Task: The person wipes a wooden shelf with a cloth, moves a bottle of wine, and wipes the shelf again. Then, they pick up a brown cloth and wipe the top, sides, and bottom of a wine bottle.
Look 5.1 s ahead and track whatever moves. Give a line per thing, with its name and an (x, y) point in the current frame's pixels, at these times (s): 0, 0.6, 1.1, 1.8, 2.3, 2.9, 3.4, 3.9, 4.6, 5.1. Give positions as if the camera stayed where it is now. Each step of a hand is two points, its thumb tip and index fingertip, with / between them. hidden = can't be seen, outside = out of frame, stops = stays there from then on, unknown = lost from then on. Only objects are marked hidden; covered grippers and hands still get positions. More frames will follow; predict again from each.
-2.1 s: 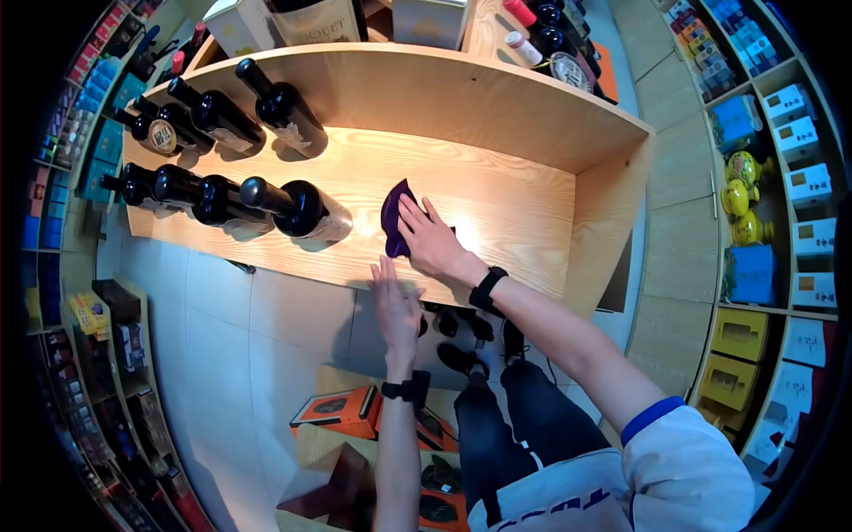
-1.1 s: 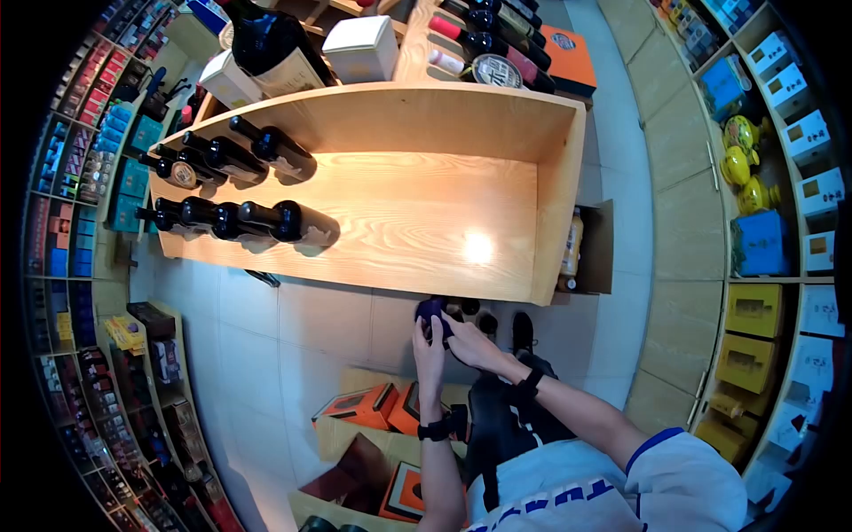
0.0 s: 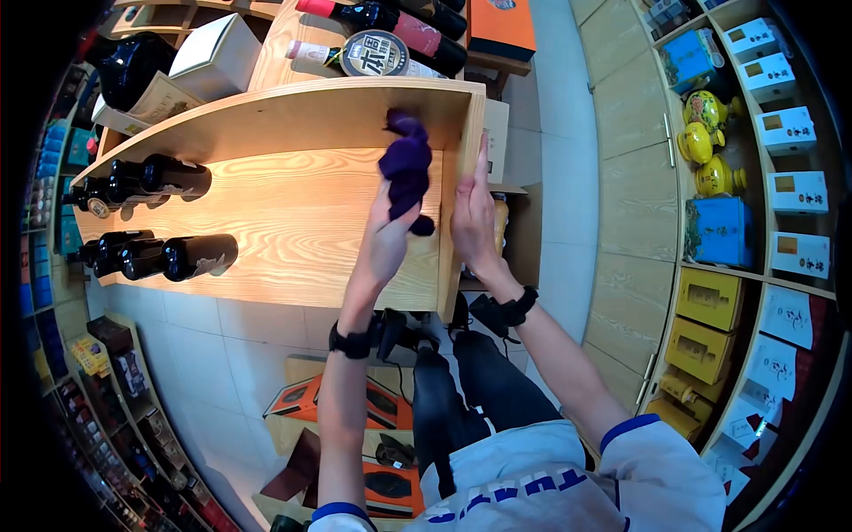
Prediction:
dark purple cloth: (406, 170) (468, 141) (438, 154) (429, 219) (426, 284) (436, 232) (439, 148) (428, 211) (423, 296) (426, 344)
left hand: (416, 204)/(414, 163) (475, 166)/(476, 134) (451, 153)/(463, 154) (439, 221)/(445, 220) (434, 290)/(444, 284) (443, 235)/(457, 250) (446, 147)/(464, 157) (431, 215)/(441, 220) (430, 296)/(436, 296) (428, 346)/(436, 325)
right hand: (465, 171)/(493, 132) (462, 177)/(478, 137) (471, 172)/(486, 139) (466, 171)/(487, 137) (468, 173)/(485, 138) (483, 171)/(482, 142) (479, 170)/(484, 139) (476, 171)/(478, 141) (477, 167)/(483, 136) (485, 231)/(476, 209)

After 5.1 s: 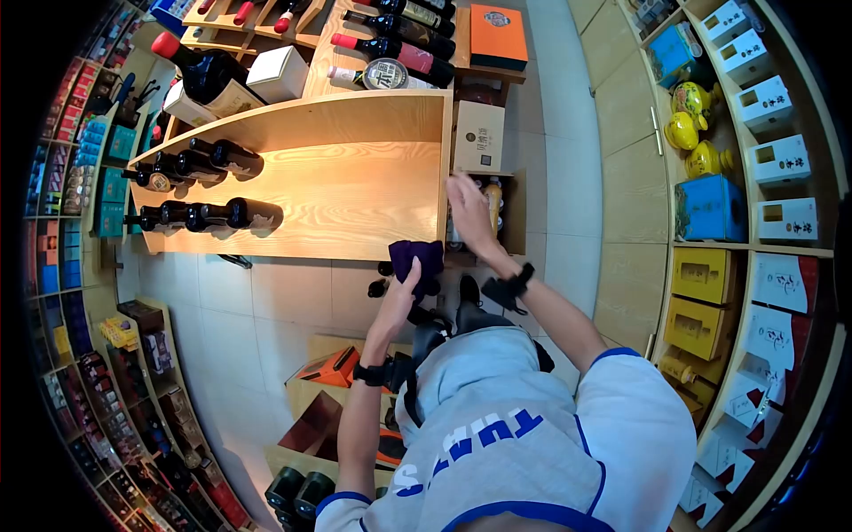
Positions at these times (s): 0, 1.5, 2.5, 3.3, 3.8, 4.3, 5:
dark purple cloth: (415, 261) (451, 115) (447, 202) (443, 246) (436, 239) (419, 105) (376, 107)
left hand: (414, 255)/(425, 253) (384, 290)/(387, 281) (388, 299)/(392, 290) (387, 297)/(390, 291) (381, 254)/(359, 225) (369, 247)/(341, 212) (370, 246)/(341, 212)
right hand: (453, 180)/(452, 171) (439, 130)/(438, 112) (438, 220)/(432, 203) (437, 265)/(428, 252) (437, 203)/(437, 195) (424, 89)/(436, 70) (372, 94)/(379, 86)

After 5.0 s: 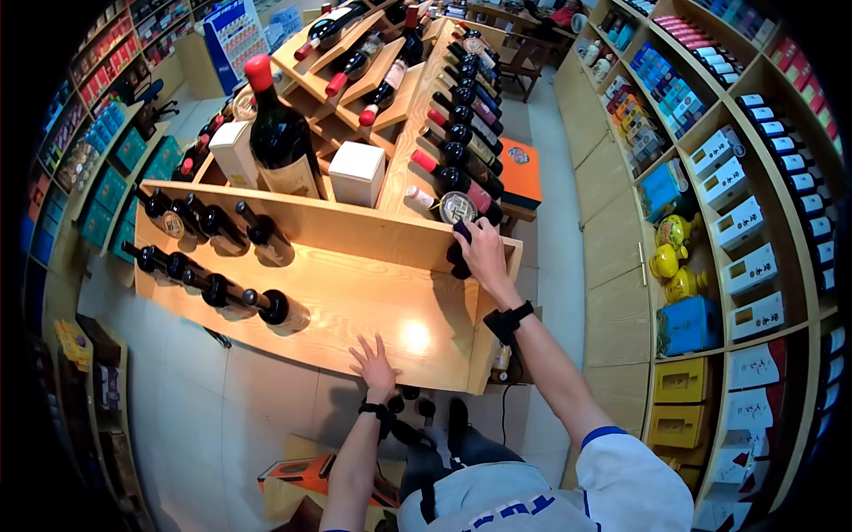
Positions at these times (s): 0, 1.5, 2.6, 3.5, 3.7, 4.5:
dark purple cloth: (459, 245) (341, 231) (313, 223) (317, 243) (326, 246) (370, 254)
left hand: (399, 369)/(376, 331) (392, 367)/(374, 333) (380, 363)/(371, 334) (390, 365)/(371, 336) (394, 366)/(369, 337) (384, 362)/(373, 336)
right hand: (458, 231)/(465, 224) (335, 217)/(335, 205) (316, 226)/(294, 216) (322, 248)/(303, 241) (331, 254)/(315, 247) (379, 263)/(359, 254)

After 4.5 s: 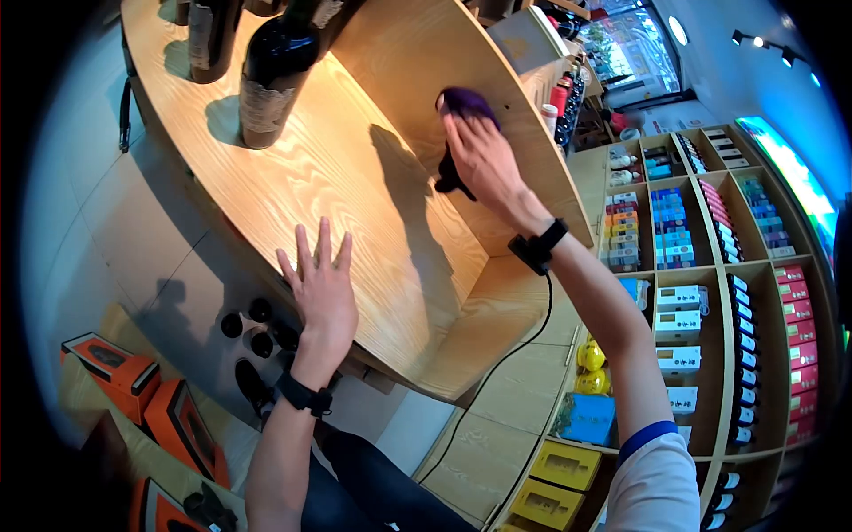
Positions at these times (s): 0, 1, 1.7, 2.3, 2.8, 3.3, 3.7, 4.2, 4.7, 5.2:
dark purple cloth: (461, 122) (453, 77) (419, 134) (445, 187) (489, 147) (513, 118) (496, 130) (468, 151) (462, 190) (486, 228)
left hand: (336, 283)/(347, 234) (347, 304)/(348, 236) unknown
right hand: (458, 142)/(449, 110) (448, 78)/(445, 49) (416, 144)/(404, 119) (445, 198)/(431, 174) (487, 168)/(473, 134) (512, 139)/(503, 113) (500, 151)/(490, 125) (468, 175)/(457, 148) (465, 204)/(443, 184) (484, 239)/(486, 233)

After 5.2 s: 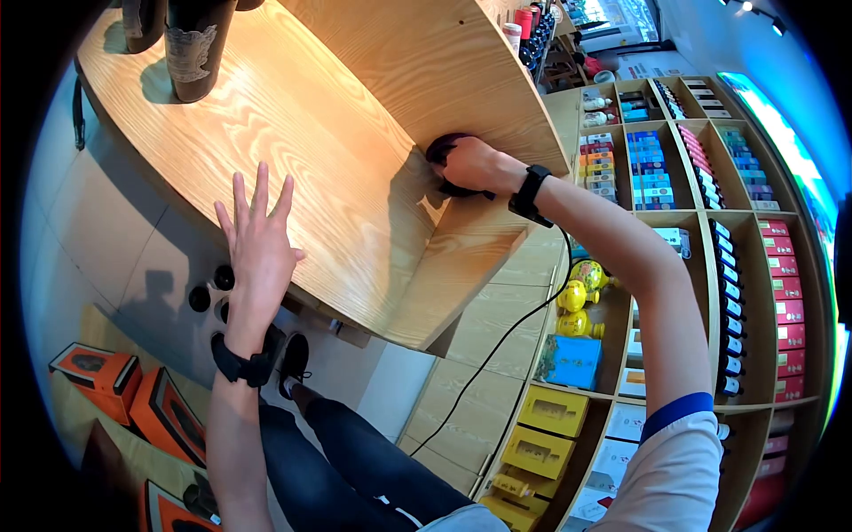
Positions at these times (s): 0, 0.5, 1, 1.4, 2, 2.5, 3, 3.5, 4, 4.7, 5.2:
dark purple cloth: (449, 160) (461, 54) (477, 112) (470, 144) (456, 172) (451, 189) (470, 203) (454, 184) (461, 176) (552, 155) (571, 174)
left hand: (294, 253)/(290, 175) (288, 254)/(291, 174) (283, 253)/(291, 174) (281, 252)/(290, 175) (284, 253)/(290, 175) (287, 245)/(288, 177) (489, 221)/(469, 204) (452, 152)/(464, 167) (456, 142)/(470, 166) (547, 125)/(560, 141) (558, 193)/(573, 185)
right hand: (447, 171)/(449, 165) (467, 81)/(444, 50) (486, 127)/(457, 103) (472, 156)/(452, 137) (465, 182)/(459, 178) (482, 172)/(459, 159) (489, 197)/(485, 210) (564, 180)/(576, 172) (558, 185)/(576, 171) (573, 182)/(577, 173) (545, 186)/(583, 173)

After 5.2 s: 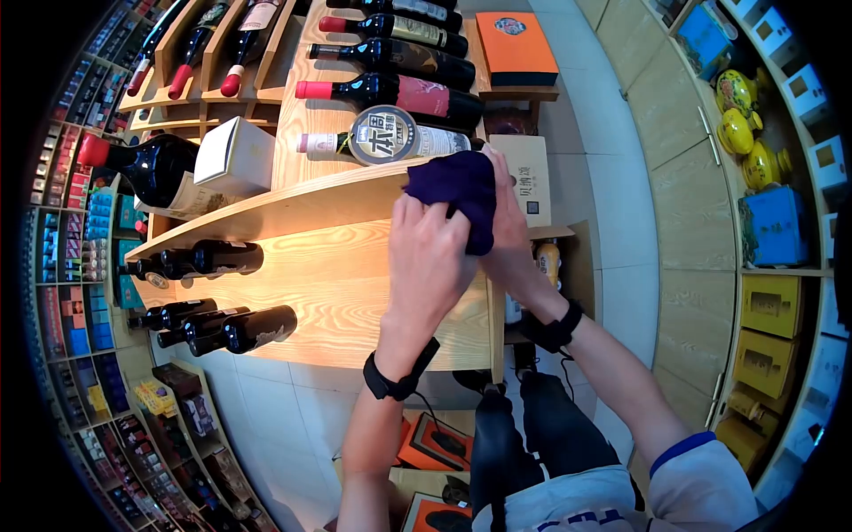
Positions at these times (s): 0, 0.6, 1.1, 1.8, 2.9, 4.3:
dark purple cloth: (455, 194) (447, 190) (414, 191) (320, 204) (258, 217) (300, 399)
left hand: (459, 235)/(467, 205) (446, 230)/(459, 194) (402, 229)/(416, 200) (310, 231)/(320, 210) (249, 248)/(250, 228) (288, 418)/(287, 408)

